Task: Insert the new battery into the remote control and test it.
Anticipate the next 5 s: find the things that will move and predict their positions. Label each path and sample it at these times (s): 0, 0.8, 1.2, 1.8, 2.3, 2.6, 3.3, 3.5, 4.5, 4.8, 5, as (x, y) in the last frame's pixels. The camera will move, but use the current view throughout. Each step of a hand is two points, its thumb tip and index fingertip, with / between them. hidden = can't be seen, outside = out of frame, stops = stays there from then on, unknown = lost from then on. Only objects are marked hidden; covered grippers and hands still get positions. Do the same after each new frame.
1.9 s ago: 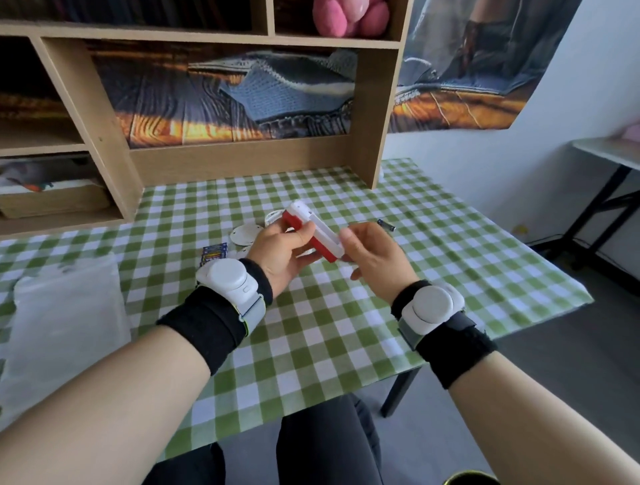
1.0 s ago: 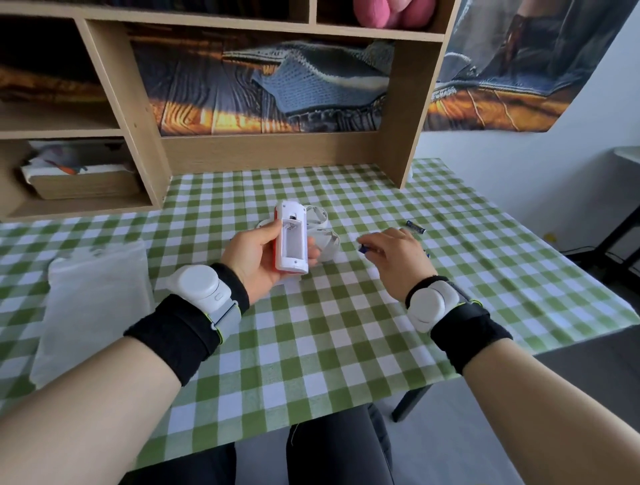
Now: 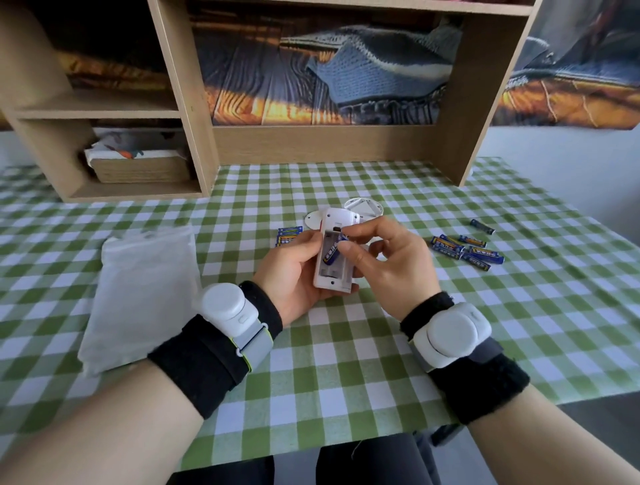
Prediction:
red and white remote control: (336, 250) (336, 255) (339, 255) (344, 255) (342, 255) (342, 255) (340, 255) (335, 251) (330, 243) stops
blue battery: (334, 252) (326, 263) (329, 257) (334, 258) (331, 257) (332, 257) (330, 256) (325, 254) (321, 249) stops
blue battery: (472, 241) (472, 241) (472, 241) (472, 241) (472, 241) (478, 245) (426, 217) (368, 221) (332, 232) (337, 234) (340, 230)
left hand: (328, 235)/(352, 227) (337, 240)/(345, 232) (333, 260)/(349, 235) (335, 235)/(360, 238) (335, 243)/(360, 245) (335, 243)/(358, 244) (333, 241)/(355, 238) (327, 237)/(348, 234) (319, 233)/(338, 223) (317, 231)/(332, 219) (317, 232)/(329, 219)
right hand: (342, 242)/(347, 236) (340, 247)/(355, 217) (342, 244)/(353, 216) (391, 221)/(387, 212) (511, 253)/(490, 237) (500, 256)/(483, 243) (440, 223)/(425, 208) (381, 229)/(361, 224) (344, 232)/(352, 225) (347, 244)/(346, 223) (353, 240)/(336, 210)

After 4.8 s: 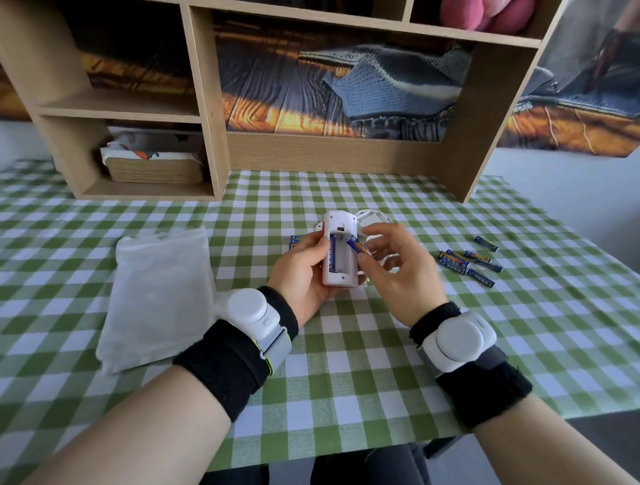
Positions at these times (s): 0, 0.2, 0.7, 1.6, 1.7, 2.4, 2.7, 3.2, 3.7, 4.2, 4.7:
red and white remote control: (340, 249) (341, 249) (343, 251) (342, 270) (341, 271) (344, 271) (346, 272) (355, 272) (358, 275) (405, 262) (407, 252)
blue battery: (332, 254) (333, 254) (334, 257) (334, 278) (333, 280) (340, 278) (343, 278) (347, 276) (348, 278) (395, 263) (398, 252)
blue battery: (357, 246) (360, 242) (344, 258) (342, 275) (342, 276) (346, 280) (346, 280) (356, 277) (359, 279) (412, 264) (415, 253)
left hand: (332, 241)/(345, 230) (331, 242)/(343, 230) (336, 245)/(351, 232) (337, 269)/(343, 229) (337, 267)/(342, 228) (340, 258)/(346, 230) (343, 259)/(348, 227) (349, 273)/(356, 231) (352, 277)/(361, 244) (396, 257)/(409, 233) (399, 249)/(403, 224)
right hand: (361, 255)/(362, 235) (367, 252)/(353, 222) (352, 249)/(348, 244) (350, 261)/(351, 261) (346, 264)/(350, 263) (347, 265)/(355, 269) (350, 269)/(358, 263) (357, 265)/(374, 235) (453, 227)/(450, 215) (461, 247)/(455, 249) (449, 251)/(447, 251)

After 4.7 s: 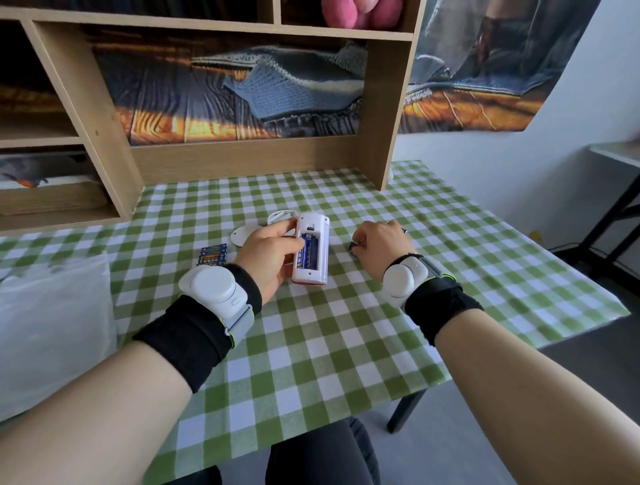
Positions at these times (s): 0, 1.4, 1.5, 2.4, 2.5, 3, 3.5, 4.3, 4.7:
red and white remote control: (311, 249) (228, 259) (225, 259) (217, 260) (220, 259) (223, 260) (226, 262) (197, 263) (189, 268)
blue battery: (302, 251) (219, 267) (217, 266) hidden hidden hidden hidden (184, 268) (176, 276)
blue battery: (308, 251) (226, 266) (224, 265) hidden hidden hidden hidden (191, 267) (184, 274)
blue battery: (355, 245) (255, 247) (247, 253) (218, 265) (220, 266) (225, 261) (230, 263) (199, 266) (192, 274)
left hand: (300, 248)/(305, 223) (213, 257)/(221, 234) (210, 255)/(219, 233) (212, 258)/(216, 234) (215, 259)/(220, 233) (222, 262)/(223, 230) (225, 266)/(218, 229) (184, 235)/(213, 238) (170, 232)/(208, 230)
right hand: (358, 241)/(358, 241) (255, 237)/(254, 229) (246, 245)/(242, 236) (229, 272)/(212, 261) (222, 279)/(214, 266) (218, 276)/(231, 229) (225, 274)/(238, 224) (256, 243)/(254, 223) (268, 238)/(263, 227)

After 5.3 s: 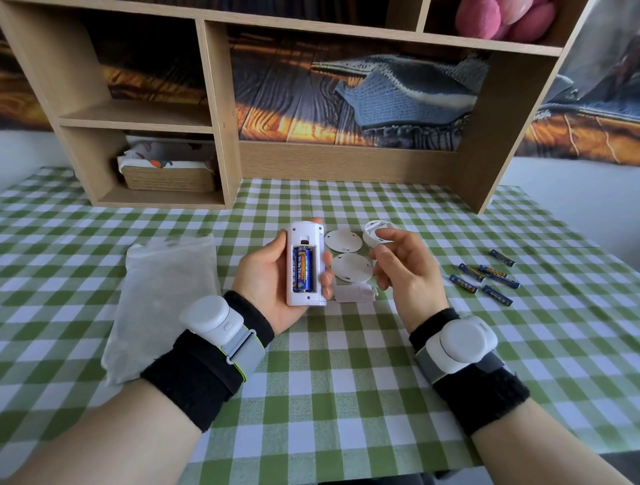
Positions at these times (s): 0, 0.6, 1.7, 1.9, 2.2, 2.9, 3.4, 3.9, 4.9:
red and white remote control: (305, 264) (326, 272) (320, 270) (319, 268) (315, 263) (309, 266) (309, 266) (310, 265) (307, 260)
blue battery: (295, 269) hidden (311, 276) (310, 274) (303, 269) (298, 272) (299, 272) (298, 270) (296, 264)
blue battery: (302, 269) (324, 267) (317, 273) (317, 271) (310, 268) (305, 272) (305, 273) (305, 270) (302, 264)
blue battery: (309, 269) (332, 269) (324, 273) (323, 271) (318, 268) (312, 273) (312, 273) (312, 270) (309, 264)
white battery cover: (354, 293) (354, 293) (354, 293) (354, 293) (354, 293) (354, 293) (354, 293) (354, 293) (359, 260)
left hand: (292, 230)/(330, 225) (303, 237)/(339, 243) (302, 239)/(336, 243) (300, 238)/(335, 242) (299, 232)/(334, 237) (296, 227)/(336, 243) (296, 226)/(337, 240) (288, 222)/(339, 240) (290, 234)/(321, 240)
right hand: (378, 248)/(375, 236) (311, 273)/(332, 224) (316, 271)/(329, 235) (314, 270)/(327, 232) (337, 244)/(334, 216) (339, 254)/(327, 225) (338, 256)/(325, 225) (353, 242)/(347, 215) (367, 256)/(359, 252)

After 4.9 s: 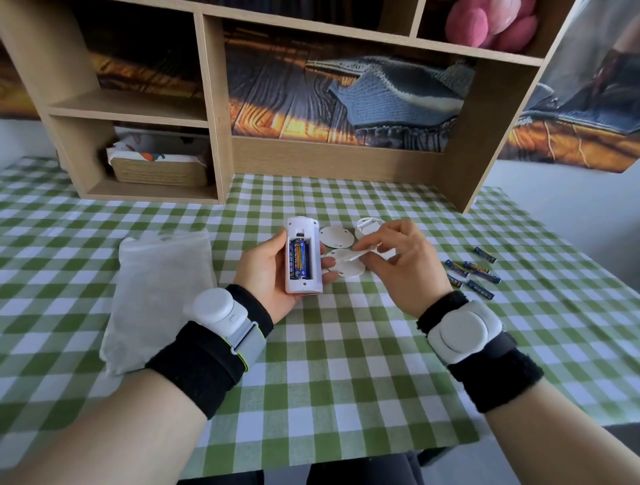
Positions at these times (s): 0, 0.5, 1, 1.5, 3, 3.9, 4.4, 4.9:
red and white remote control: (303, 255) (305, 257) (306, 258) (311, 254) (312, 257) (315, 258) (336, 239) (296, 215)
white battery cover: (358, 254) (332, 249) (330, 239) (303, 250) (312, 258) (315, 261) hidden hidden
left hand: (287, 230)/(317, 236) (325, 253)/(330, 238) (298, 241)/(321, 236) (301, 241)/(323, 231) (304, 239)/(326, 234) (315, 248)/(331, 233) (342, 246)/(336, 226) (285, 221)/(278, 196)
right hand: (361, 252)/(354, 248) (346, 246)/(328, 237) (339, 228)/(338, 218) (313, 238)/(308, 223) (322, 244)/(321, 232) (321, 248)/(330, 229) (342, 226)/(349, 205) (309, 221)/(311, 193)

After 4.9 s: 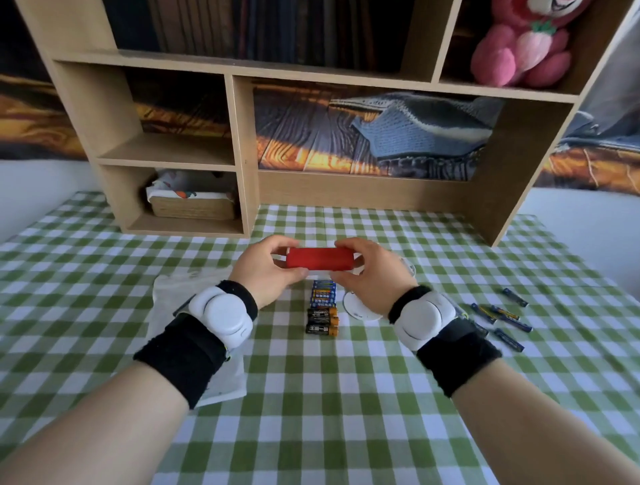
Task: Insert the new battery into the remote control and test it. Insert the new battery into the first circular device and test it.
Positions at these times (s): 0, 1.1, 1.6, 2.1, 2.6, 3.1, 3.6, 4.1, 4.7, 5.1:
red and white remote control: (320, 259) (303, 227) (305, 224) (308, 232) stops
white circular device: (431, 292) (431, 292) (431, 292) (431, 292) (398, 291) (406, 290) (404, 302) stops
blue battery: hidden hidden hidden hidden hidden hidden (477, 328) (471, 303) (450, 301) (430, 300)
left hand: (308, 268)/(303, 242) (305, 239)/(293, 227) (317, 233)/(310, 224) (393, 294)/(395, 283) (398, 310)/(405, 289) (425, 287)/(450, 300) (424, 290)/(448, 305) (414, 287)/(445, 299) (417, 288)/(447, 296) (435, 300)/(436, 294)
right hand: (332, 269)/(336, 239) (319, 226)/(308, 219) (343, 224)/(334, 220) (430, 293)/(423, 281) (409, 320)/(433, 297) (477, 321)/(474, 316) (481, 327)/(471, 319) (473, 297)/(473, 285) (458, 303)/(465, 302) (447, 306)/(447, 306)

